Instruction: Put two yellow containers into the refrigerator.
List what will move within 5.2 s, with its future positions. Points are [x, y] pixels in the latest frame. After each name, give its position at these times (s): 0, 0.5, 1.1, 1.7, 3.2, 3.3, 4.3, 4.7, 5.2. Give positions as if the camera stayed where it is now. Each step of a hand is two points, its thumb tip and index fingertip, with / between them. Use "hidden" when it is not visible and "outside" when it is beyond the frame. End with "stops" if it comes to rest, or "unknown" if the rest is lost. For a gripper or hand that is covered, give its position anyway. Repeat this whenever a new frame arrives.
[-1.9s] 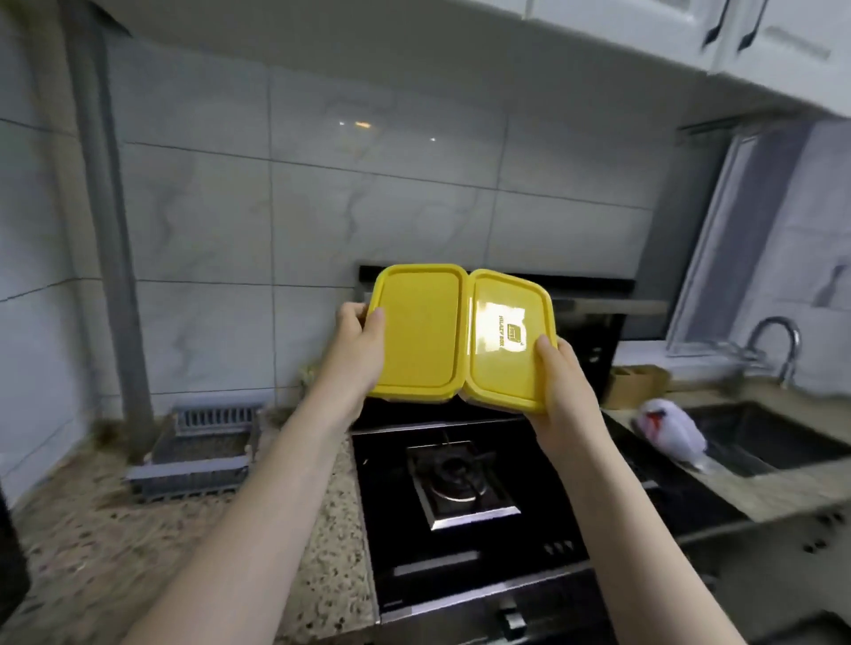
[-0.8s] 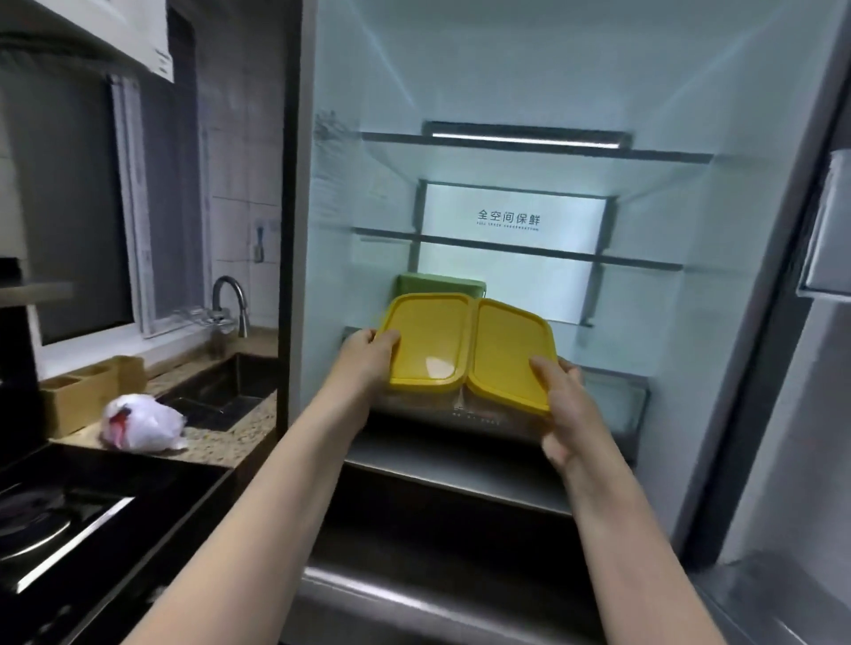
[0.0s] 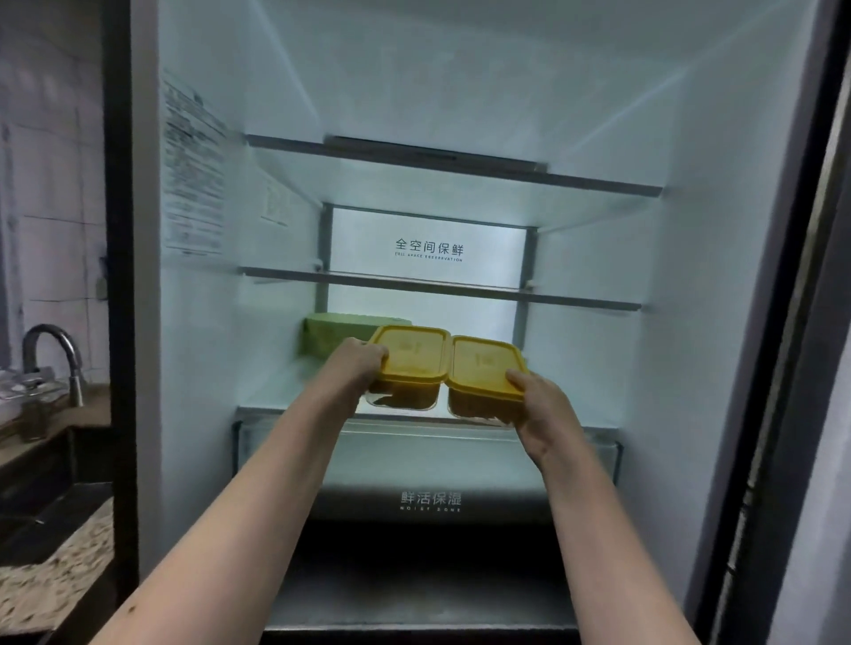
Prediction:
yellow-lidded container: [408, 364] [424, 378] [439, 368] [449, 359] [440, 358] [442, 358] [447, 350] stops
yellow-lidded container: [485, 378] [487, 382] [494, 375] [498, 356] [444, 327] stops
left hand: [383, 350]/[385, 360] [393, 369]/[396, 367] [443, 382]/[428, 359] [433, 359]/[430, 358] [420, 363]/[415, 354] [421, 362]/[420, 355] [413, 371]/[417, 367] [419, 371]/[419, 363] [425, 371]/[424, 365]
right hand: [506, 372]/[504, 371] [509, 375]/[503, 379] [491, 398]/[496, 363] [509, 366]/[506, 354] [456, 342]/[479, 336] [454, 341]/[468, 341] [480, 324]/[477, 334] [469, 319]/[474, 331] [477, 320]/[478, 340]

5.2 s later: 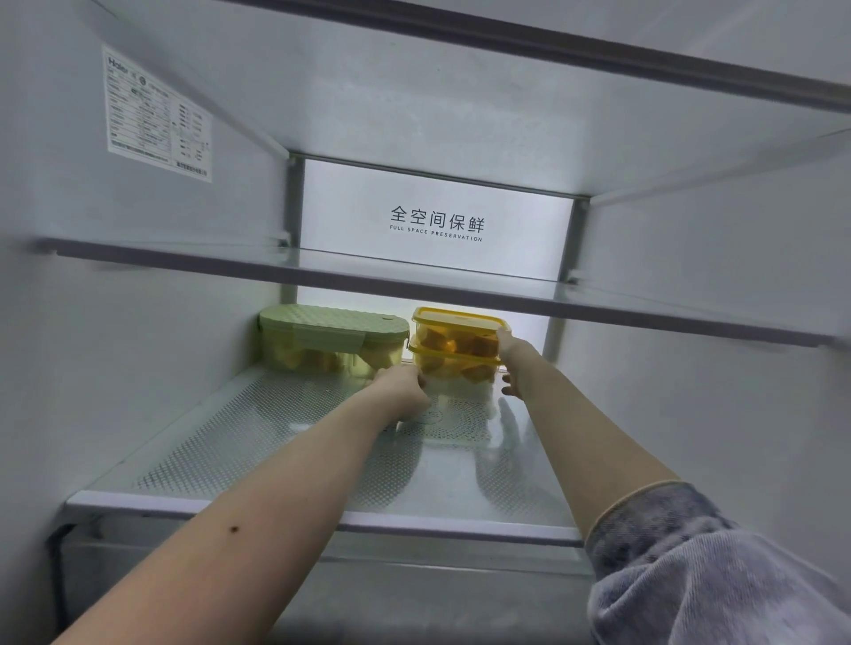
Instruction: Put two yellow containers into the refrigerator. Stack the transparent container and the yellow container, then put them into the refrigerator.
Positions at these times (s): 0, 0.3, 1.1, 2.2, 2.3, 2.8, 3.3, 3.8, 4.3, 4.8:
left hand: [422, 400]/[421, 387] [426, 390]/[431, 388] outside/[807, 617] unknown
right hand: [500, 326]/[499, 352] [506, 354]/[510, 363] outside unknown

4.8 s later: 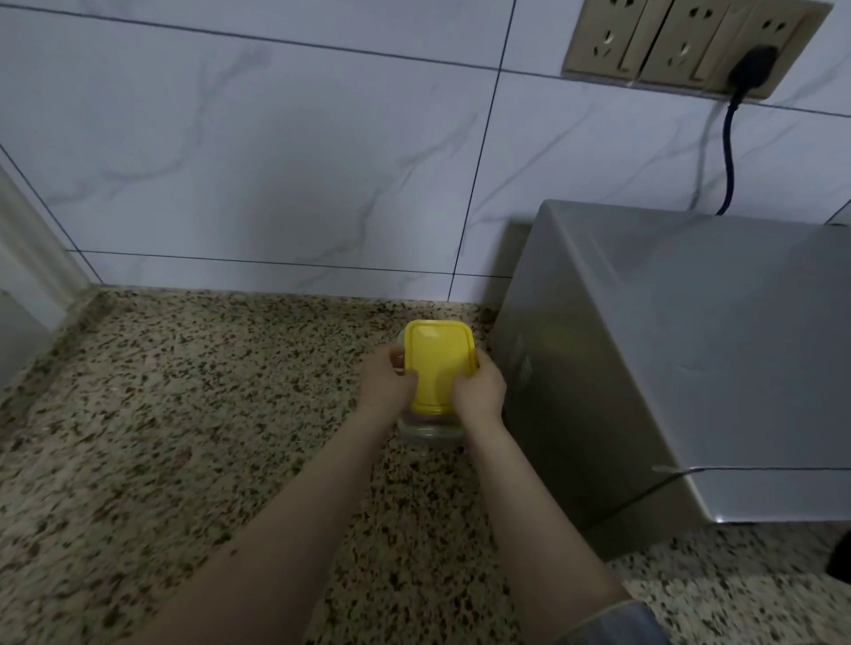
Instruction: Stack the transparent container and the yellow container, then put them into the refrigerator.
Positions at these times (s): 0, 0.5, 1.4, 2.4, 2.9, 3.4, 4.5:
yellow-lidded container: [439, 366] [443, 369] [421, 395] [456, 375] outside hidden hidden
transparent container with purple food: [431, 427] [413, 413] [371, 430] [332, 497] hidden hidden hidden
left hand: [413, 371]/[406, 352] [436, 320]/[395, 318] [397, 334]/[394, 353] [380, 297]/[379, 316] unknown
right hand: [468, 377]/[470, 350] [441, 394]/[500, 424] [440, 403]/[459, 440] [500, 405]/[515, 439] unknown

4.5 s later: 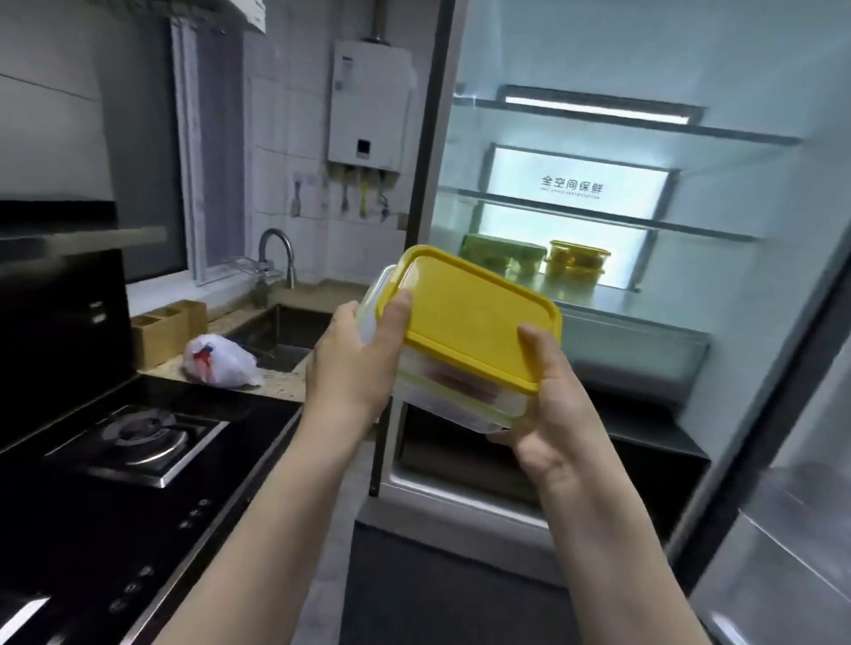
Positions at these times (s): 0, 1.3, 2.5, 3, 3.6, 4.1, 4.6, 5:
yellow-lidded container: [469, 323] [589, 260] [658, 267] [653, 262] [647, 259] [636, 255] stops
transparent container with purple food: [449, 399] [582, 293] [648, 294] [645, 285] [639, 282] [632, 277] stops
left hand: [404, 281]/[385, 307] [561, 233]/[539, 256] [639, 255]/[616, 272] [631, 304]/[638, 286] [646, 295]/[642, 288] [620, 286]/[615, 282] [611, 274]/[611, 270] [619, 282]/[623, 259]
right hand: [519, 322]/[501, 332] [622, 253]/[619, 271] [663, 273]/[658, 278] [655, 287]/[651, 285] [650, 272]/[647, 274] [635, 268]/[632, 265] [634, 262]/[635, 260] [638, 260]/[632, 257]

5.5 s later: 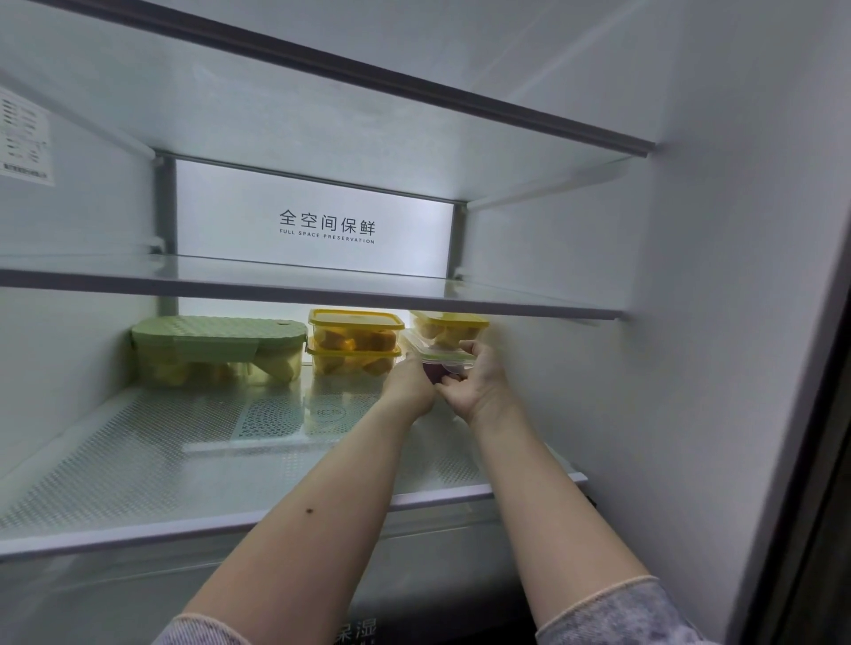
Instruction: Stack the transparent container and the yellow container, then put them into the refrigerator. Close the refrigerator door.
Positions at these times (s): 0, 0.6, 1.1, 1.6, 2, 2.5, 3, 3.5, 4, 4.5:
transparent container with purple food: [444, 364] [442, 366] [470, 389] stops
left hand: [421, 386]/[420, 361] [423, 397]/[431, 376] [459, 407]/[481, 383] [731, 634]/[735, 554] unknown
right hand: [449, 344]/[444, 345] [471, 374]/[468, 375] [548, 406]/[540, 407] unknown

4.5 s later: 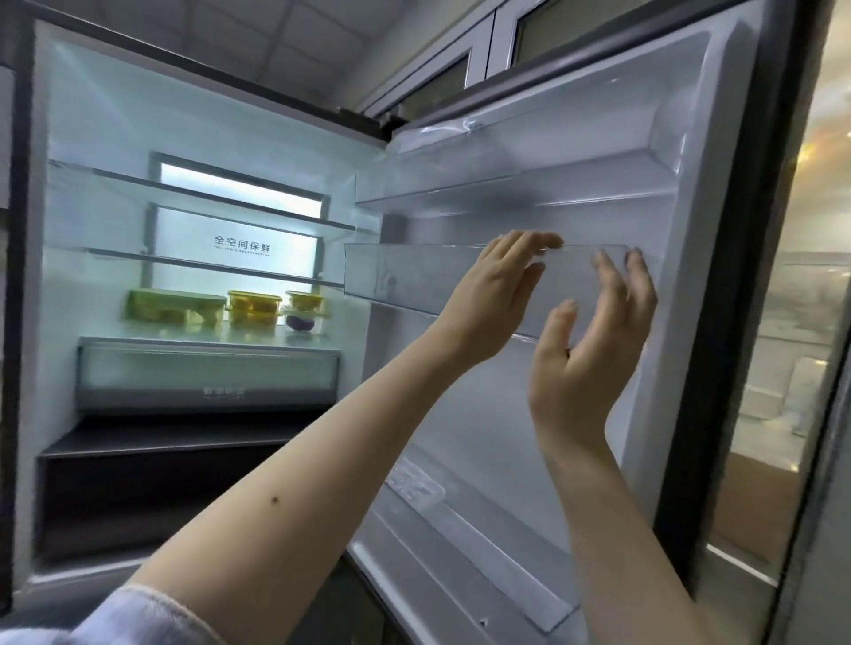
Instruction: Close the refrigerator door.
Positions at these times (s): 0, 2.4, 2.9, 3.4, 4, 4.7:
refrigerator door: [532, 352] [332, 290] [309, 285] [291, 279] [286, 286] [278, 288]
right hand: [576, 301]/[601, 254] outside outside outside outside/[39, 222] [68, 304]/[89, 263]

